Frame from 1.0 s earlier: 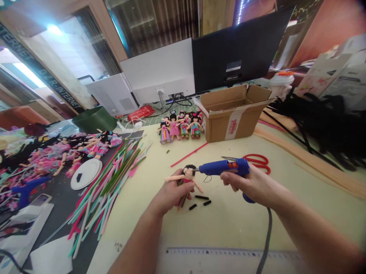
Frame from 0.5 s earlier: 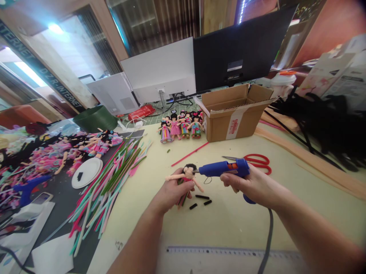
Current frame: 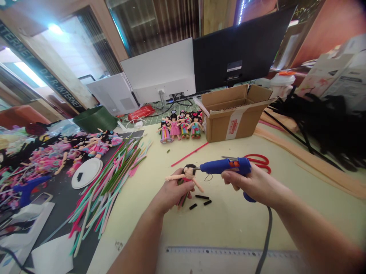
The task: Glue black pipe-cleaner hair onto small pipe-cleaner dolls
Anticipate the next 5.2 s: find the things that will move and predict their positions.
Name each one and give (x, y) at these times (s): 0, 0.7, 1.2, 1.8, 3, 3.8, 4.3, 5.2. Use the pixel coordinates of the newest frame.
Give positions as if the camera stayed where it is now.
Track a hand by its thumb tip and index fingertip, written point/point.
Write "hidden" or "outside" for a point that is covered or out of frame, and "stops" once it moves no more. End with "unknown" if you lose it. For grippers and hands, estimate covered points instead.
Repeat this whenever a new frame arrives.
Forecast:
blue hot glue gun: (231, 166) (231, 165) (231, 166) (240, 154) (230, 163) stops
pipe-cleaner doll in striped dress: (186, 183) (186, 183) (186, 183) (181, 179) (173, 176) (183, 181) (183, 182) (183, 185)
short black pipe-cleaner piece: (193, 206) (193, 206) (193, 206) (193, 206) (191, 208) (196, 183) (195, 184) (194, 186)
left hand: (194, 184)/(192, 179) (194, 184)/(193, 180) (194, 182)/(192, 178) (189, 175)/(188, 172) (180, 169)/(180, 169) (194, 179)/(190, 177) (195, 180)/(188, 177) (196, 181)/(195, 178)
right hand: (219, 172)/(226, 181) (220, 170)/(226, 182) (221, 169)/(225, 183) (229, 158)/(232, 170) (201, 203)/(198, 207) (197, 184)/(201, 182) (200, 184)/(200, 186) (198, 187)/(197, 187)

